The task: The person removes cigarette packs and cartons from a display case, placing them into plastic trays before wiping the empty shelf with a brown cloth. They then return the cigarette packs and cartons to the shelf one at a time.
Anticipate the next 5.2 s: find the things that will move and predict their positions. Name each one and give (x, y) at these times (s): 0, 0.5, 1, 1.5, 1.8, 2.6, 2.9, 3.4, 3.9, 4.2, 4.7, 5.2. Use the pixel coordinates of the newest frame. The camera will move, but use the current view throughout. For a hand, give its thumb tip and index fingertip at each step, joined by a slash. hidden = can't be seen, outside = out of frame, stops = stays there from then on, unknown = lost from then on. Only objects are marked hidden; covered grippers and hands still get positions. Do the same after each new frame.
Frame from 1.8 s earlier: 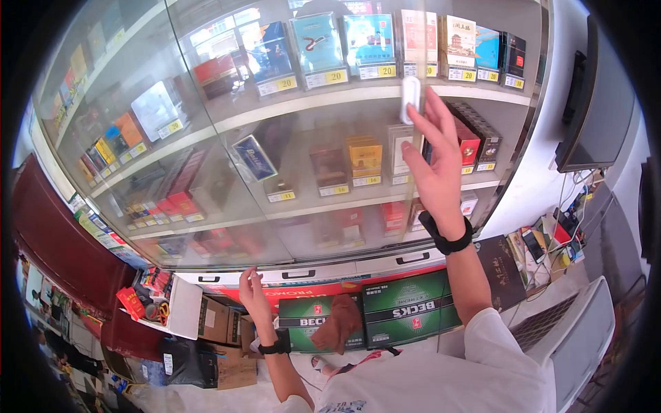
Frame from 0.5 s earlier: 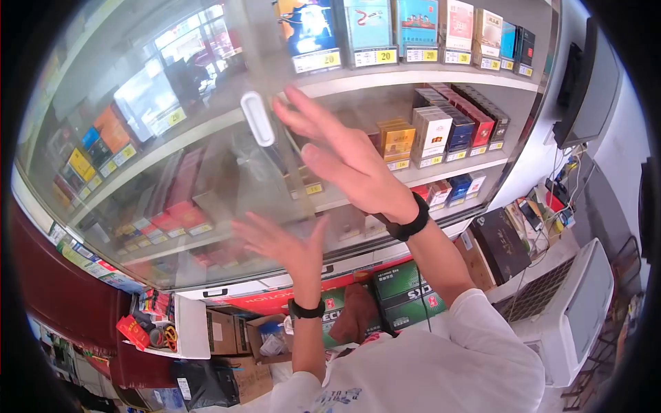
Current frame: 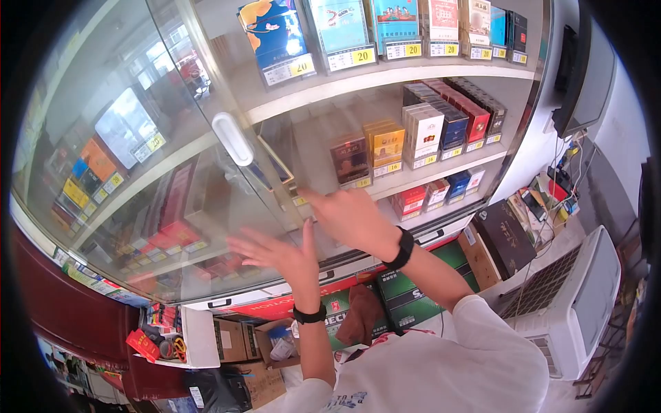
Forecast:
sliding glass door with white handle: (163, 170) (173, 190) (186, 212) stops
dark blue cigarette carton: (273, 155) (273, 155) (273, 155) (273, 155) (300, 180) (313, 244) (329, 284) (338, 301) (427, 348) (442, 325) (459, 291) (456, 275)
clear plastic tray: (297, 182) (313, 180) (314, 180) (328, 198) (348, 215) (387, 263) (404, 282) (422, 285) (459, 344) (457, 334) (474, 294) (473, 273)
right hand: (317, 209)/(309, 193) (329, 198)/(333, 188) (327, 203)/(333, 193) (341, 225)/(345, 214) (364, 247)/(366, 226) (381, 233)/(333, 242) (390, 267)/(355, 274) (404, 284)/(372, 259) (462, 346)/(437, 339) (464, 336)/(446, 338) (474, 304)/(459, 308) (476, 287)/(461, 289)

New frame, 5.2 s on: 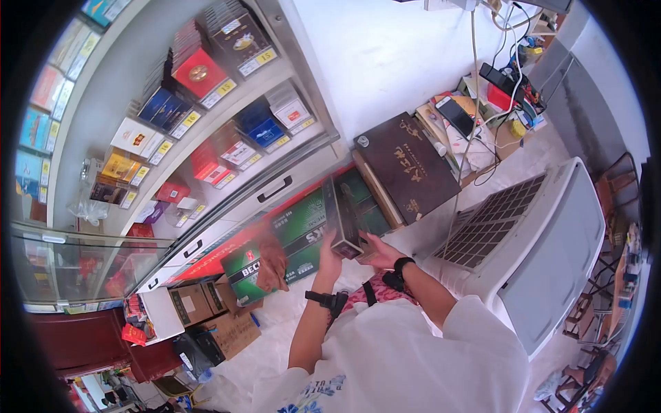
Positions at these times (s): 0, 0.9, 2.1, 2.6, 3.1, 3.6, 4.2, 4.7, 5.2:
dark blue cigarette carton: (342, 219) (334, 224) (247, 286) (235, 285) (226, 289) (242, 279) stops
clear plastic tray: (352, 221) (343, 224) (260, 278) (245, 281) (253, 280) (228, 276) (233, 275) stops
left hand: (330, 229)/(338, 223) (327, 232)/(337, 231) (248, 299)/(252, 294) (229, 298)/(233, 292) (226, 302)/(229, 297) (240, 290)/(241, 286) (242, 291)/(230, 287) (245, 292)/(229, 282) (223, 289)/(210, 282)
right hand: (368, 233)/(355, 233) (360, 237)/(352, 233) (275, 284)/(270, 285) (257, 283)/(254, 286) (267, 279)/(260, 286) (245, 284)/(243, 289) (250, 298)/(252, 292) (302, 301)/(301, 293) (273, 269)/(269, 259)

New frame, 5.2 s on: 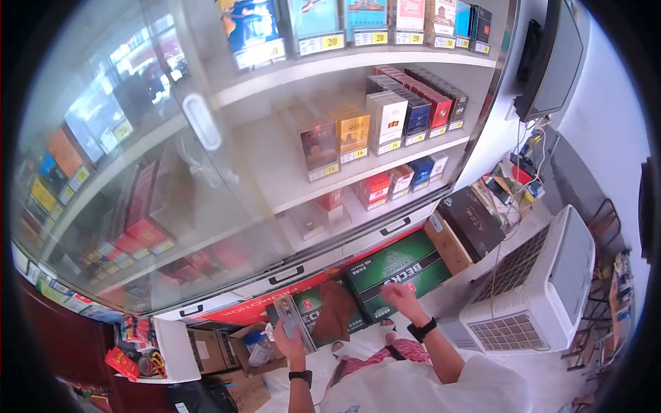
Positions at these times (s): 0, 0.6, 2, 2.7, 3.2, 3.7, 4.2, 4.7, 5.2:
clear tray of brown cigarette packs: (318, 148) (318, 146) (331, 197) (393, 304) (408, 296) (403, 280) (402, 280) (401, 286) (385, 287)
left hand: (298, 329)/(282, 320) (328, 185)/(295, 157) (343, 238)/(294, 199) (410, 382)/(405, 340) (416, 352)/(411, 316) (395, 315)/(378, 296) (389, 319)/(375, 306) (393, 325)/(370, 300) (381, 326)/(366, 303)
right hand: (389, 296)/(383, 288) (338, 204)/(345, 160) (336, 231)/(338, 189) (458, 345)/(456, 328) (433, 353)/(439, 319) (400, 313)/(402, 297) (396, 317)/(392, 296) (390, 321)/(383, 292) (395, 323)/(383, 297)

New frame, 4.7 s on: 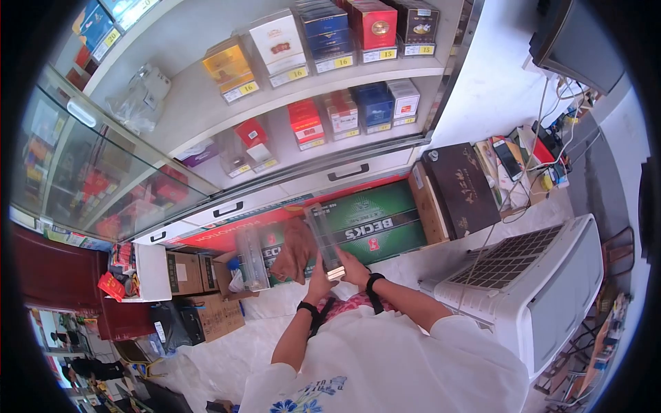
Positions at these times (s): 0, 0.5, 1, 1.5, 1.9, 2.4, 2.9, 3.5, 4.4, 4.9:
clear tray of brown cigarette packs: (326, 246) (295, 243) (272, 246) (279, 247) (287, 244) (302, 245) stops
clear tray of yellow cigarette packs: (229, 68) (229, 68) (229, 68) (229, 68) (229, 68) (229, 68) (229, 68) (231, 65) (222, 101) (214, 141)
left hand: (340, 282)/(319, 249) (328, 280)/(316, 251) (328, 277)/(313, 247) (326, 278)/(311, 248) (330, 277)/(312, 248) (312, 279)/(309, 254) (218, 191)/(216, 187) (227, 103)/(208, 98) (239, 147)/(209, 116) (247, 203)/(232, 172)
right hand: (339, 276)/(336, 243) (345, 280)/(337, 249) (340, 287)/(337, 258) (333, 281)/(332, 258) (332, 275)/(333, 251) (357, 272)/(357, 257) (287, 193)/(281, 174) (240, 137)/(227, 102) (225, 159)/(249, 99) (236, 203)/(244, 136)

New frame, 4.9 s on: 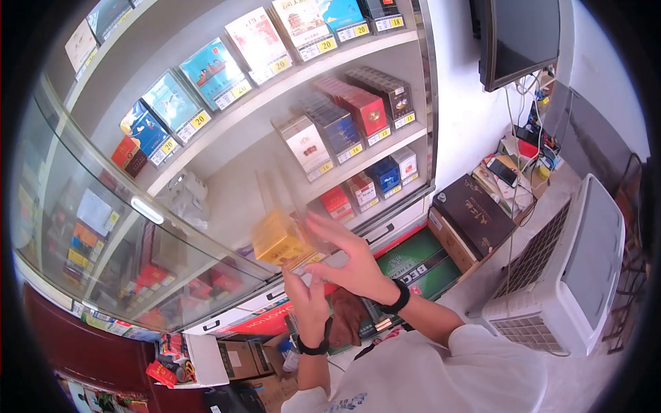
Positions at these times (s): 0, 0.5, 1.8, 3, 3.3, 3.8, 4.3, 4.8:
clear tray of brown cigarette packs: (378, 315) (378, 315) (378, 315) (378, 315) (377, 291) (372, 296) stops
clear tray of yellow cigarette packs: (281, 229) (342, 269) (411, 285) (395, 288) (391, 291) stops
left hand: (314, 272)/(295, 251) (370, 313)/(337, 292) (423, 309)/(407, 293) (364, 310)/(355, 306) (368, 317)/(369, 315) (370, 316)/(369, 310) (376, 316)/(372, 307) (376, 316)/(375, 308)
right hand: (312, 270)/(309, 221) (382, 309)/(377, 246) (428, 311)/(422, 285) (414, 309)/(404, 289) (395, 288)/(391, 282) (401, 295)/(398, 296) (405, 309)/(399, 298) (403, 323)/(401, 297)

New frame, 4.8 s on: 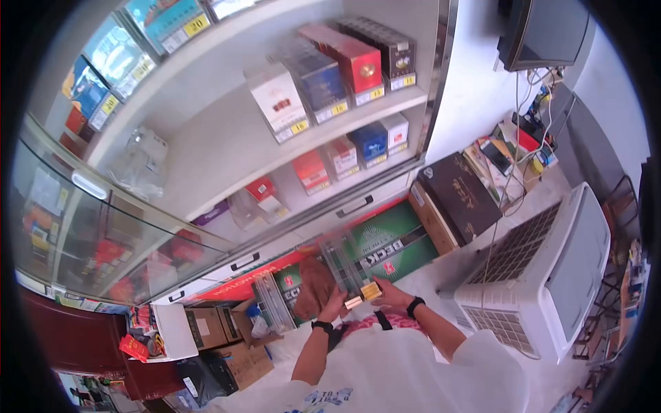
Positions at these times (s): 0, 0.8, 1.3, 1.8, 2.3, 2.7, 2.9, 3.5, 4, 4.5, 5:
clear tray of white cigarette packs: (277, 100) (277, 100) (277, 100) (273, 100) (261, 110) (268, 123) (267, 125) (276, 159) (374, 300) (414, 294) (407, 271)
left hand: (346, 292)/(346, 282) (324, 287)/(328, 284) (252, 217)/(242, 201) (279, 167)/(243, 140) (270, 172)/(239, 145) (265, 179)/(233, 149) (272, 176)/(234, 147) (256, 232)/(218, 189) (349, 358)/(325, 321) (408, 341)/(397, 310) (412, 301)/(397, 284)
right hand: (375, 301)/(374, 274) (372, 290)/(380, 270) (327, 220)/(318, 195) (295, 186)/(295, 139) (280, 180)/(289, 124) (277, 177)/(287, 118) (271, 181)/(278, 124) (275, 222)/(276, 164) (389, 349)/(406, 291) (426, 337)/(436, 302) (422, 296)/(419, 271)

